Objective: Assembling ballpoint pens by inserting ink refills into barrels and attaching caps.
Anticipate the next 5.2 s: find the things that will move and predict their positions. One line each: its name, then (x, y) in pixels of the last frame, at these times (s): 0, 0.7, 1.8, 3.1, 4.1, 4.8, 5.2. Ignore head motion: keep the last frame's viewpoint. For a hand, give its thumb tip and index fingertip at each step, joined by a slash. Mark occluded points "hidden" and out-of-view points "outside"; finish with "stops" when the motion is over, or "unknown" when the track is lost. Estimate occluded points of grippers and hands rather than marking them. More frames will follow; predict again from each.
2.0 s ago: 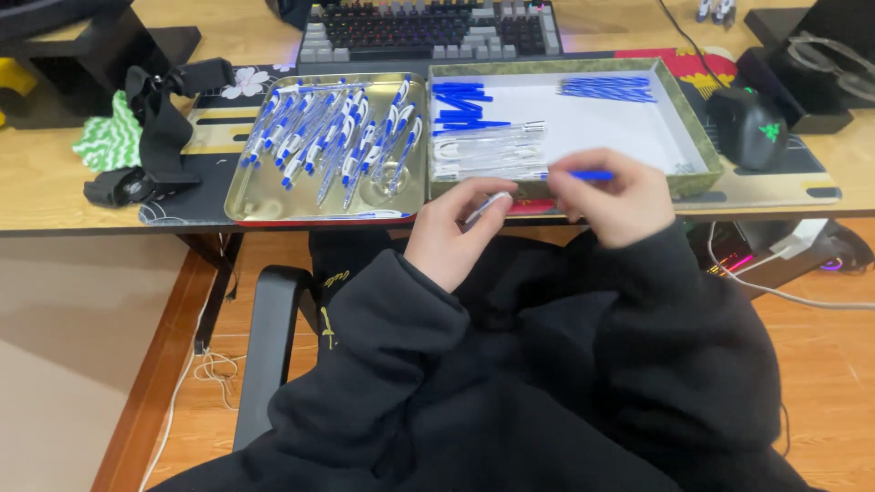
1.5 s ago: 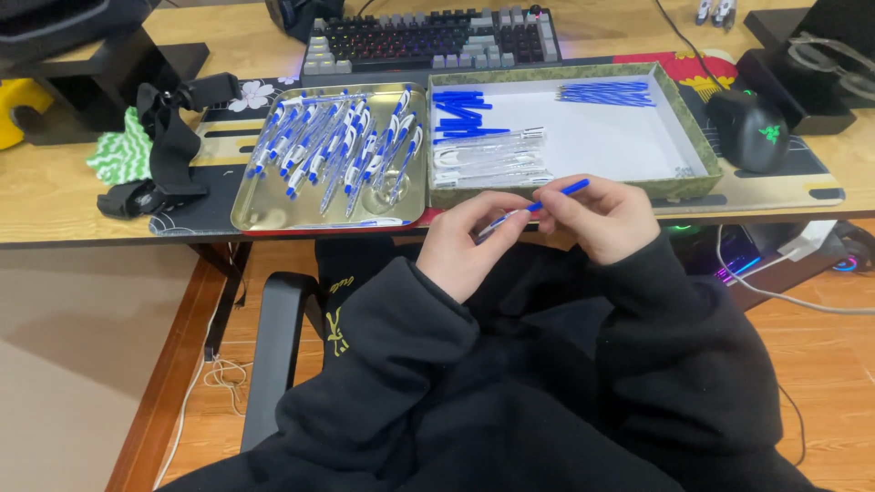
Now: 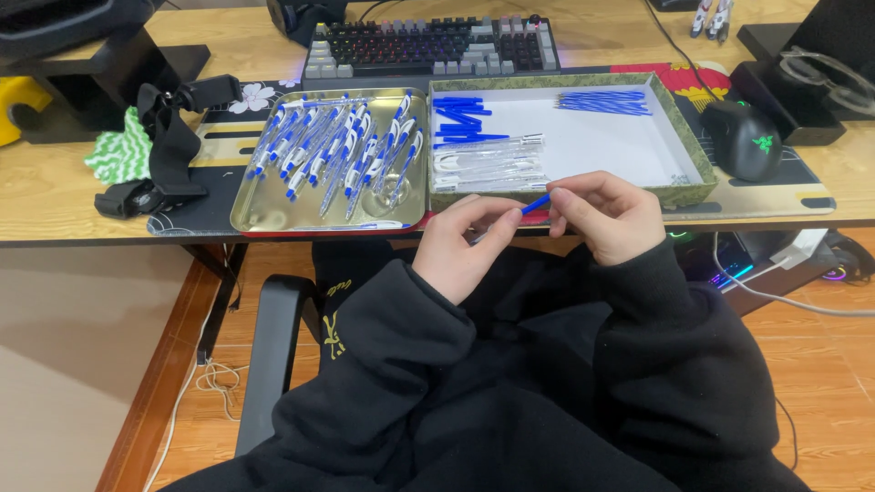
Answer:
clear pen barrel with white clip: (488, 228) (493, 227) (517, 222) stops
blue pen plunger cap: (537, 205) (521, 211) (540, 211) (542, 212) (557, 207) stops
right hand: (556, 192)/(553, 184) (532, 213)/(529, 205) (566, 190)/(544, 195) (577, 189)/(538, 201) (603, 177)/(539, 203) (613, 176)/(539, 206) (610, 175)/(536, 195)

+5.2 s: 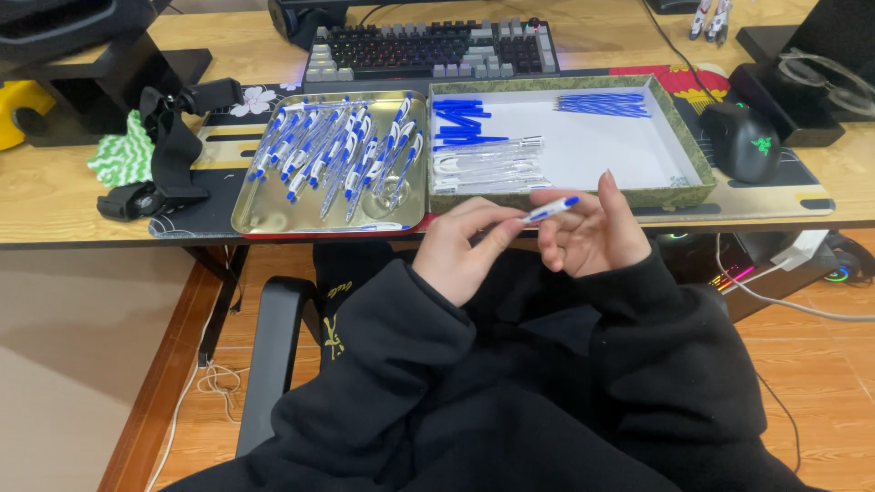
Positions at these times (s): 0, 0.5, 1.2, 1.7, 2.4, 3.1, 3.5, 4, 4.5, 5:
clear pen barrel with white clip: (520, 223) (415, 207) (301, 189) stops
clear pen barrel with white clip: hidden hidden hidden hidden (492, 183) (412, 177) (449, 200) (449, 202) (452, 213) (455, 196)
left hand: (520, 220)/(526, 211) (326, 156)/(323, 140) (449, 197)/(456, 186) (449, 196)/(458, 187) (448, 195)/(458, 186) (417, 160)/(449, 179) (464, 187)/(465, 211) (463, 191)/(463, 215) (459, 192)/(465, 211) (468, 189)/(473, 207)
right hand: (610, 177)/(537, 197) (590, 179)/(541, 183) (501, 181)/(507, 159) (508, 176)/(511, 168) (499, 181)/(505, 174) (468, 124)/(460, 134) (453, 137)/(458, 115) (433, 122)/(439, 124) (471, 112)/(468, 104) (642, 185)/(646, 182)

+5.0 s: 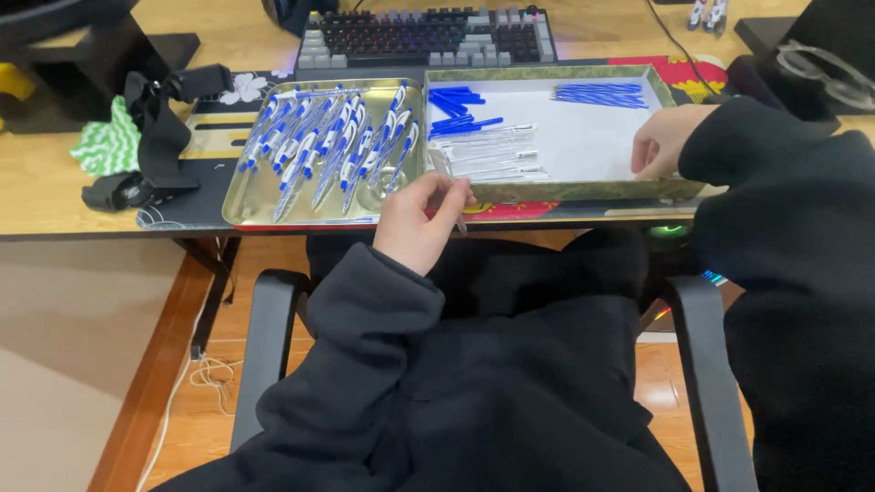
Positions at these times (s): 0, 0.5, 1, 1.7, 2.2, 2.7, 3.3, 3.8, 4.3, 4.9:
clear pen barrel with white clip: (450, 189) (449, 187) (450, 183) (450, 185) (449, 189) (452, 188) (451, 188) (468, 186) (474, 199) (473, 199)
small metal spring: hidden hidden hidden hidden hidden hidden hidden (561, 139) (516, 169) (508, 173)
left hand: (464, 183)/(468, 200) (466, 185)/(466, 204) (465, 180)/(463, 199) (466, 183)/(462, 199) (464, 185)/(466, 204) (469, 182)/(464, 199) (467, 184)/(465, 197) (472, 186)/(480, 180) (490, 207)/(498, 172) (485, 206)/(497, 173)
right hand: (637, 178)/(642, 176) (655, 178)/(654, 168) (645, 174)/(648, 163) (642, 174)/(650, 160) (641, 174)/(654, 157) (650, 153)/(653, 153) (659, 146)/(644, 144) (576, 126)/(571, 116) (526, 168)/(520, 135) (515, 176)/(507, 140)

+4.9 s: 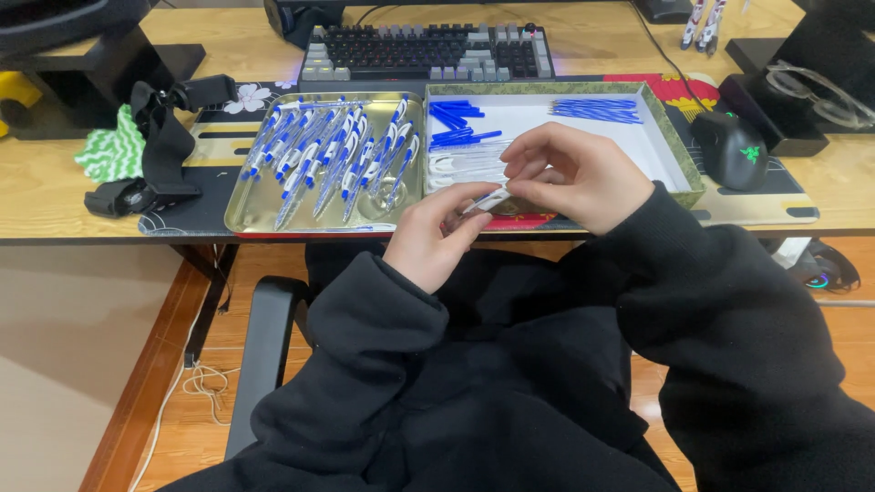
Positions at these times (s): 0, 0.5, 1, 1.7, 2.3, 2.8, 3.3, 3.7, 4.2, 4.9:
clear pen barrel with white clip: (472, 209) (460, 205) (451, 204) (455, 205) (454, 206) (459, 209) (454, 208) (452, 208) (460, 220) (474, 232)
blue ink refill: hidden hidden hidden hidden hidden hidden (589, 108) (562, 127) (539, 174) (577, 193)
left hand: (484, 216)/(496, 185) (477, 207)/(486, 175) (469, 205)/(477, 173) (472, 208)/(480, 175) (470, 211)/(478, 181) (476, 213)/(484, 185) (478, 208)/(480, 183) (474, 206)/(480, 181) (482, 216)/(498, 187) (505, 222)/(506, 214)
right hand: (513, 187)/(505, 153) (506, 124)/(493, 121) (477, 150)/(467, 145) (473, 144)/(470, 145) (566, 105)/(577, 126) (580, 132)/(602, 126) (602, 108)/(607, 106) (551, 128)/(544, 136) (560, 165)/(543, 171) (600, 176)/(568, 183)

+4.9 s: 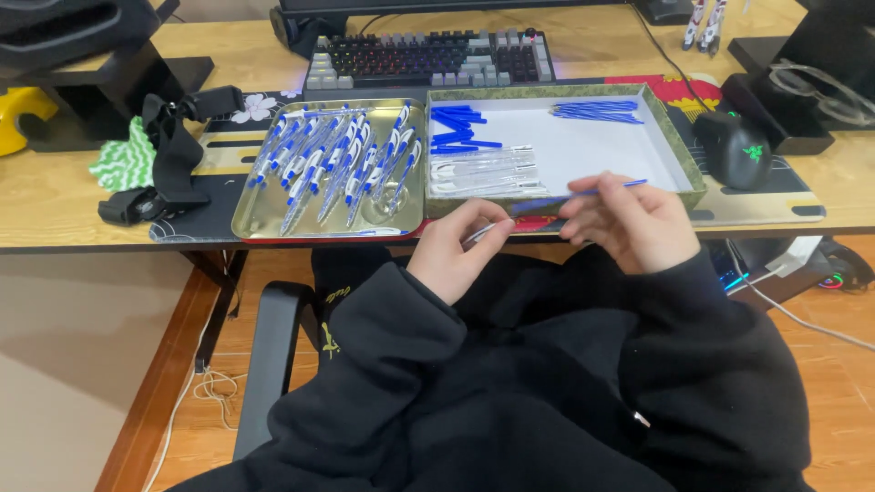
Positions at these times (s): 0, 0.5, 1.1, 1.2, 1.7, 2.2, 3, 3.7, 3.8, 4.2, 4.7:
clear pen barrel with white clip: (479, 235) (473, 234) (470, 231) (470, 231) (467, 230) (459, 229) (456, 227) (458, 225) (466, 229) (488, 242) (495, 244)
blue ink refill: (581, 195) (560, 213) (536, 214) (533, 217) (472, 227) (465, 227) (461, 224) hidden hidden hidden hidden
blue pen plunger cap: (483, 144) (483, 144) (483, 144) (483, 144) (483, 144) (483, 144) (470, 140) (507, 162) (511, 209) (556, 231) (550, 221)
left hand: (509, 225)/(510, 217) (507, 227)/(507, 222) (509, 222)/(509, 215) (509, 224)/(510, 217) (507, 221)/(505, 212) (498, 219)/(496, 210) (493, 218)/(494, 214) (494, 214)/(494, 207) (498, 218)/(501, 210) (523, 234)/(523, 227) (528, 238)/(533, 224)
right hand: (604, 178)/(572, 186) (579, 197)/(551, 213) (603, 186)/(558, 198) (600, 195)/(561, 204) (507, 148)/(504, 145) (494, 152)/(495, 142) (471, 140)/(472, 136) (513, 178)/(511, 150) (519, 213)/(520, 196) (529, 235)/(533, 222) (533, 228)/(540, 205)

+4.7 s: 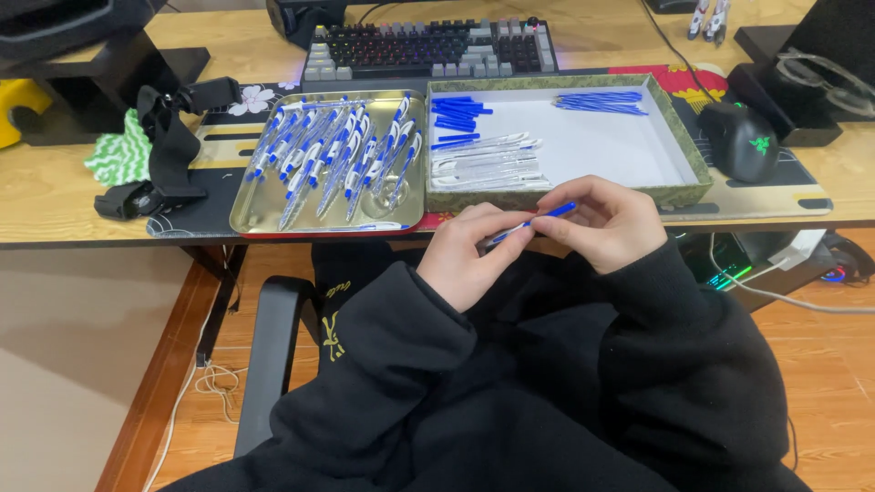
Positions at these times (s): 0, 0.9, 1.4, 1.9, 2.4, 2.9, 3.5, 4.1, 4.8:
clear pen barrel with white clip: (496, 238) (493, 230) (504, 230) (504, 225) (513, 221) stops
blue pen plunger cap: (554, 215) (532, 215) (528, 215) (533, 216) (546, 205) (556, 216) stops
left hand: (530, 231)/(535, 217) (528, 225)/(529, 210) (533, 228)/(525, 205) (519, 227)/(527, 206) (518, 223)/(524, 202) (519, 225)/(527, 211) (525, 227)/(535, 208) (520, 226)/(530, 209) (517, 224)/(526, 212)
right hand: (535, 221)/(543, 197) (543, 213)/(544, 205) (544, 198)/(541, 199) (559, 204)/(538, 203) (572, 179)/(527, 188) (571, 186)/(526, 208) (576, 181)/(537, 208) (576, 182)/(530, 203) (583, 182)/(524, 206)

